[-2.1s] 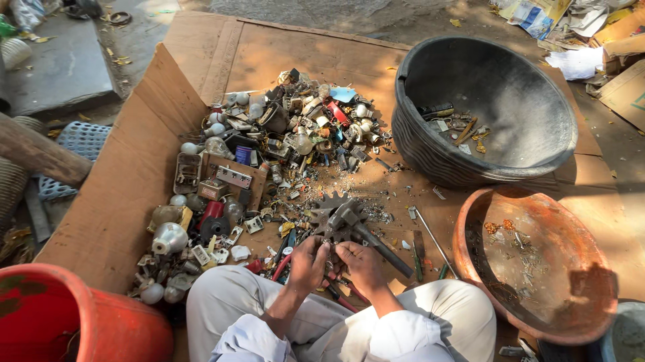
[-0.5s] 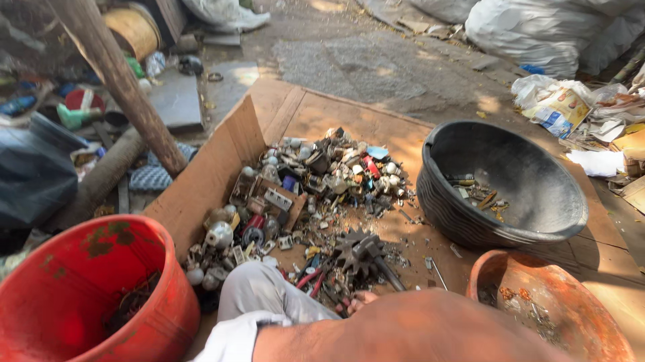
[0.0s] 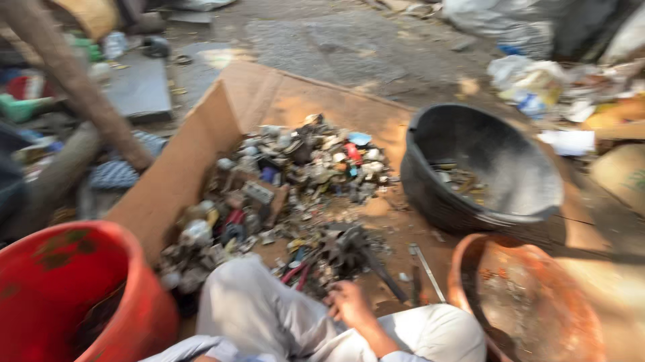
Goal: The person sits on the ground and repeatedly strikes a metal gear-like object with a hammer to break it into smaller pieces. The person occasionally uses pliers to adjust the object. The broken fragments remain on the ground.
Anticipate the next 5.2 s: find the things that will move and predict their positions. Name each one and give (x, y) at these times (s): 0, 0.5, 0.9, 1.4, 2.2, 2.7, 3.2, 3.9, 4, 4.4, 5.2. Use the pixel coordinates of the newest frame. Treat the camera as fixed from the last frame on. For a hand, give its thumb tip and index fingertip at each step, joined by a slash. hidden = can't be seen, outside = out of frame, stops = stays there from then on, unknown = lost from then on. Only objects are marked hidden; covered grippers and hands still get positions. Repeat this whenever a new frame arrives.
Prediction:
metal hammer: (373, 262) (373, 262) (373, 262) (361, 248) (341, 242) (347, 237) (348, 237) (344, 251) (344, 250) (349, 245) (343, 243)
small cylindrical metal scrap part: hidden hidden (346, 245) (321, 238) (322, 242) (324, 239) (321, 234) (323, 237) (321, 234) (324, 231) (325, 227)
right hand: (333, 292)/(329, 288) (349, 273)/(347, 267) (347, 247)/(346, 241) (355, 256)/(362, 253) (336, 250)/(343, 247) (341, 247)/(344, 244) (345, 248)/(349, 241) (338, 254)/(338, 259) (338, 255)/(338, 258) (342, 250)/(345, 248) (339, 249)/(348, 242)

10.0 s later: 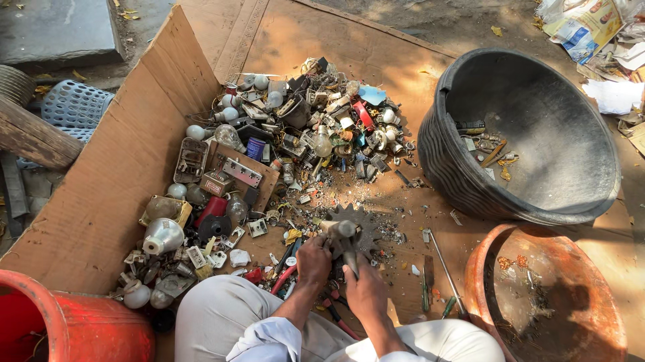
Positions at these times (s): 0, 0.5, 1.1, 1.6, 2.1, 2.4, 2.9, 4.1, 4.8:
metal hammer: (350, 257) (357, 255) (357, 259) (352, 258) (351, 253) (365, 263) (357, 272) stops
small cylindrical metal scrap part: (328, 230) (325, 231) (328, 229) (327, 228) (328, 228) (332, 229) (353, 273) (336, 295) (340, 280)
left hand: (325, 242)/(327, 236) (323, 233)/(321, 231) (326, 236)/(324, 232) (326, 238)/(323, 236) (325, 238)/(323, 240) (329, 233)/(328, 231) (354, 275)/(354, 268) (337, 292)/(340, 300) (338, 277)/(344, 270)
right hand: (347, 267)/(358, 251) (352, 265)/(356, 254) (350, 268)/(356, 259) (349, 268)/(362, 250) (349, 267)/(358, 249) (358, 266)/(358, 270) (359, 272)/(356, 268) (362, 285)/(358, 280) (347, 281)/(349, 277)

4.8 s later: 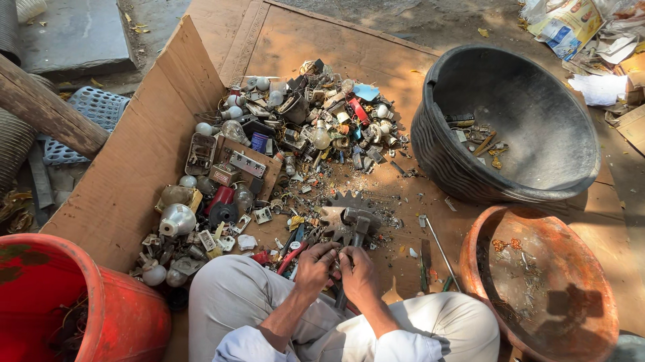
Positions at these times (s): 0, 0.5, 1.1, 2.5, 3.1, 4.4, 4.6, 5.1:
small cylindrical metal scrap part: (337, 255) (333, 217) (330, 217) (328, 216) stops
left hand: (334, 252)/(340, 247) (327, 224)/(326, 218) (329, 225)/(320, 211) (328, 226)/(321, 218) (328, 227)/(320, 216) (327, 227)/(325, 226) stops
right hand: (343, 256)/(345, 253) (355, 248)/(364, 243) (354, 252)/(366, 234) (353, 250)/(364, 231) (350, 252)/(357, 233) (347, 253)/(354, 235) (350, 253)/(362, 234) (352, 249)/(361, 231)

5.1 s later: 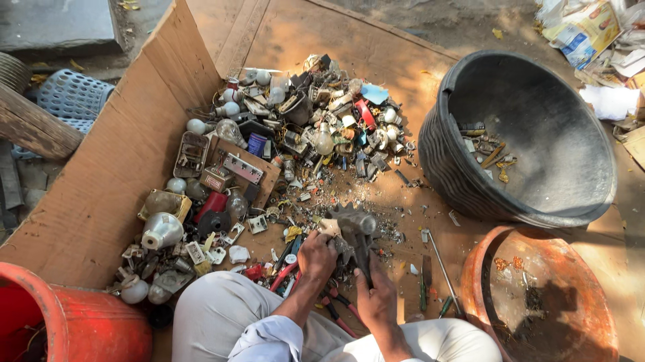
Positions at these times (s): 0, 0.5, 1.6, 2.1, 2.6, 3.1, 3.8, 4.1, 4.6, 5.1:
metal hammer: (362, 253) (366, 264) (361, 271) (357, 269) (363, 254) (356, 253) (367, 254) (360, 251) (360, 260) (355, 254)
left hand: (331, 242)/(330, 236) (337, 237)/(337, 232) (344, 248)/(340, 244) (332, 237)/(331, 230) (332, 238)/(328, 236) (329, 238)/(321, 233) (333, 240)/(322, 238) stops
right hand: (359, 272)/(370, 251) (362, 272)/(359, 272) (365, 266)/(363, 261) (353, 270)/(349, 273) (356, 266)/(358, 257) (353, 265)/(360, 249) (363, 269)/(373, 248) (357, 266)/(363, 254) (354, 264)/(362, 248) (350, 262)/(360, 248)

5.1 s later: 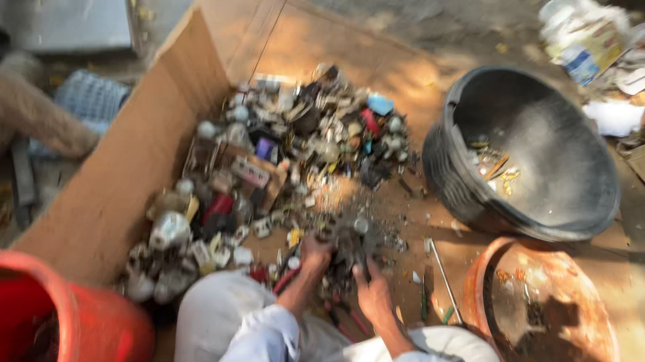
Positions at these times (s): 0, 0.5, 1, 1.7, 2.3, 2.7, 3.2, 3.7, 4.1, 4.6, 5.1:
metal hammer: (360, 255) (378, 260) (375, 259) (374, 262) (357, 250) (362, 269) (357, 258) (359, 257) (354, 259) (355, 253) (358, 254)
left hand: (335, 246)/(325, 243) (337, 246)/(334, 231) (339, 235)/(337, 232) (343, 236)/(338, 233) (441, 241)/(436, 237) (390, 225)/(396, 229) (322, 236)/(323, 230) (327, 238)/(326, 227) (324, 238)/(320, 229) stops
right hand: (355, 263)/(365, 250) (373, 267)/(370, 271) (372, 264)/(369, 267) (370, 264)/(367, 268) (361, 257)/(362, 255) (358, 250)/(355, 249) (350, 261)/(349, 260) (352, 268)/(355, 257) (350, 273)/(363, 256) (352, 271)/(356, 257) (351, 266)/(360, 249)

